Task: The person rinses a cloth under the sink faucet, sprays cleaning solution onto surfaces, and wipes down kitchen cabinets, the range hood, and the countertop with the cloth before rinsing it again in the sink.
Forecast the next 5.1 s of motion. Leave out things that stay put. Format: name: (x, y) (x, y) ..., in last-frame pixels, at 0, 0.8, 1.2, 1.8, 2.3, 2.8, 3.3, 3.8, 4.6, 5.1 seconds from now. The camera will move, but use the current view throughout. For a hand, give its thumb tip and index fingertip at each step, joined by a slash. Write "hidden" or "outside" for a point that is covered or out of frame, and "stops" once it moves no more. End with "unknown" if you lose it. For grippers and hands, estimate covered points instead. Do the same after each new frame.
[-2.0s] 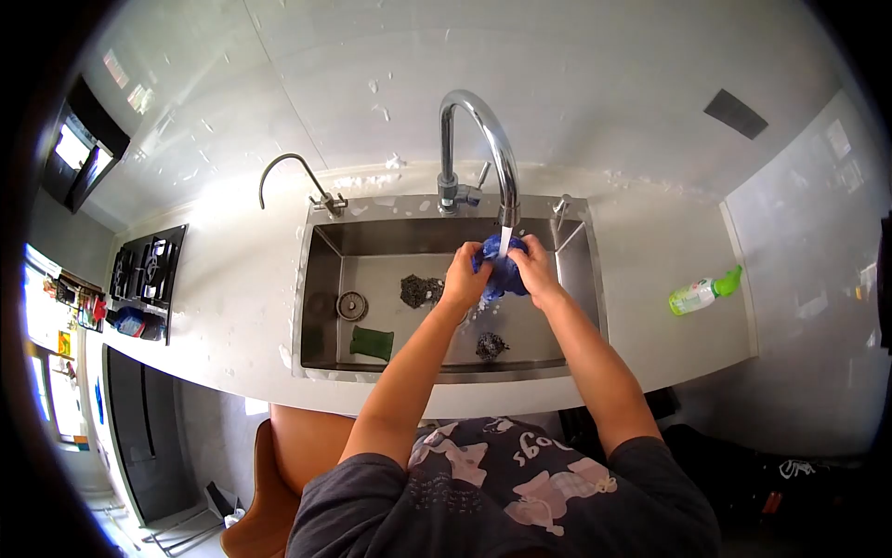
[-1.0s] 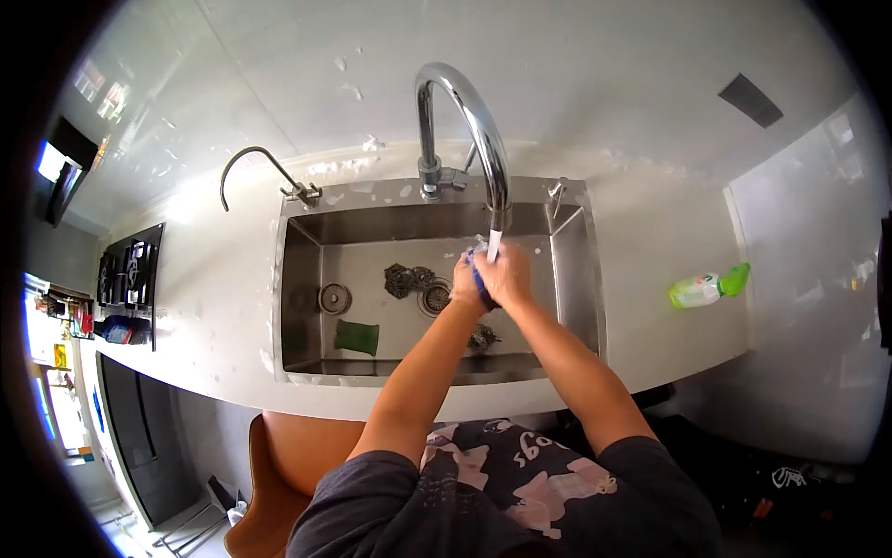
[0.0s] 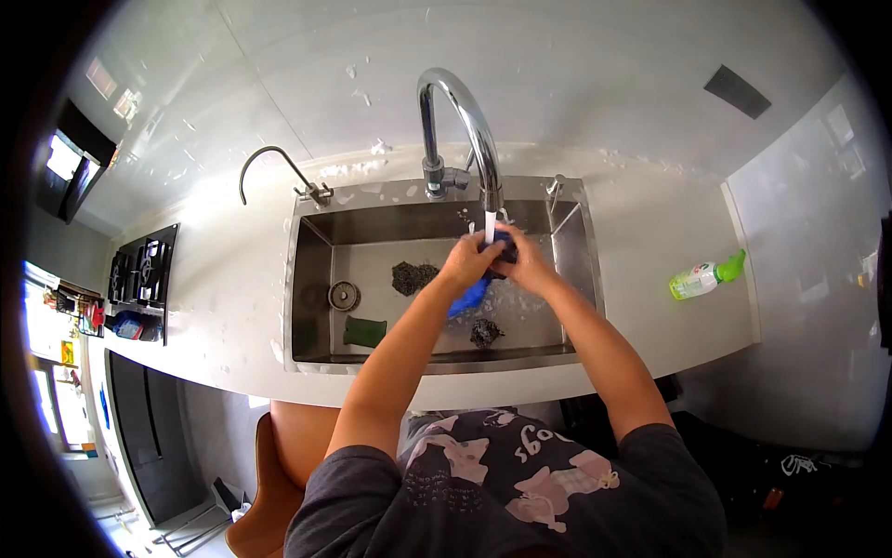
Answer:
blue cloth: (484, 276) (472, 262) (479, 278) (474, 273) (486, 276) (462, 275) (480, 275) (472, 265) (487, 274) (475, 269)
left hand: (500, 248)/(498, 244) (469, 240)/(486, 242) (473, 251)/(484, 248) (454, 252)/(454, 251) (465, 265)/(457, 257) (476, 227)/(475, 222) (464, 248)/(487, 260) (468, 250)/(487, 254) (470, 282)/(466, 268) (478, 241)/(479, 229)
right hand: (495, 259)/(502, 222) (462, 271)/(476, 260) (478, 262)/(486, 248) (482, 283)/(493, 276) (495, 254)/(499, 264) (478, 269)/(480, 260) (463, 279)/(481, 269) (466, 268)/(478, 271) (488, 243)/(484, 247) (481, 264)/(489, 245)

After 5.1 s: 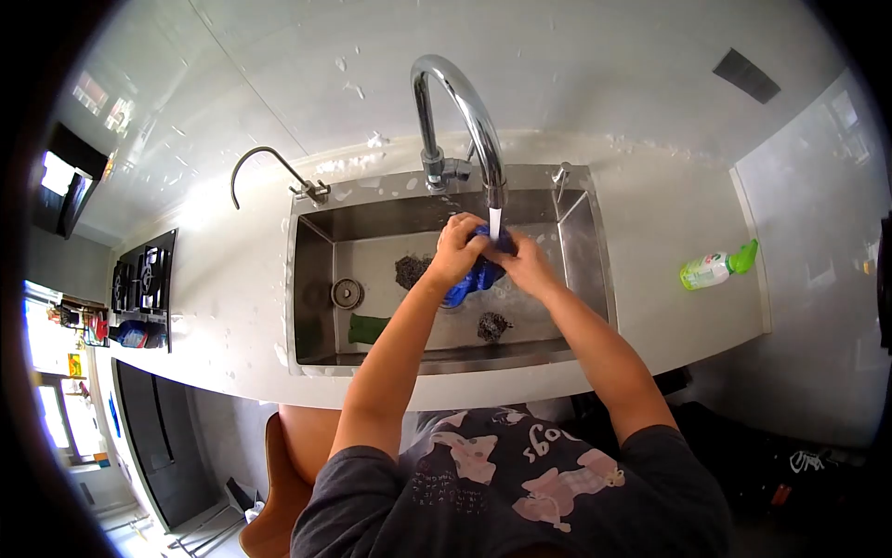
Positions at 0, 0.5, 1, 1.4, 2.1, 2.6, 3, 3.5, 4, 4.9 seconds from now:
blue cloth: (479, 266) (476, 263) (469, 261) (489, 267) (493, 281) (460, 273) (488, 256) (479, 271) (481, 270) (494, 285)
left hand: (482, 236)/(483, 224) (468, 234)/(500, 231) (472, 242)/(494, 239) (465, 247)/(475, 251) (476, 265)/(459, 247) (463, 215)/(464, 209) (468, 261)/(463, 234) (482, 255)/(487, 235) (465, 236)/(489, 243) (497, 269)/(492, 270)
right hand: (486, 261)/(494, 240) (454, 292)/(477, 270) (459, 280)/(466, 256) (504, 243)/(522, 244) (504, 222)/(498, 229) (490, 229)/(482, 223) (497, 218)/(491, 219) (513, 265)/(533, 226) (467, 282)/(476, 268) (504, 238)/(487, 250)

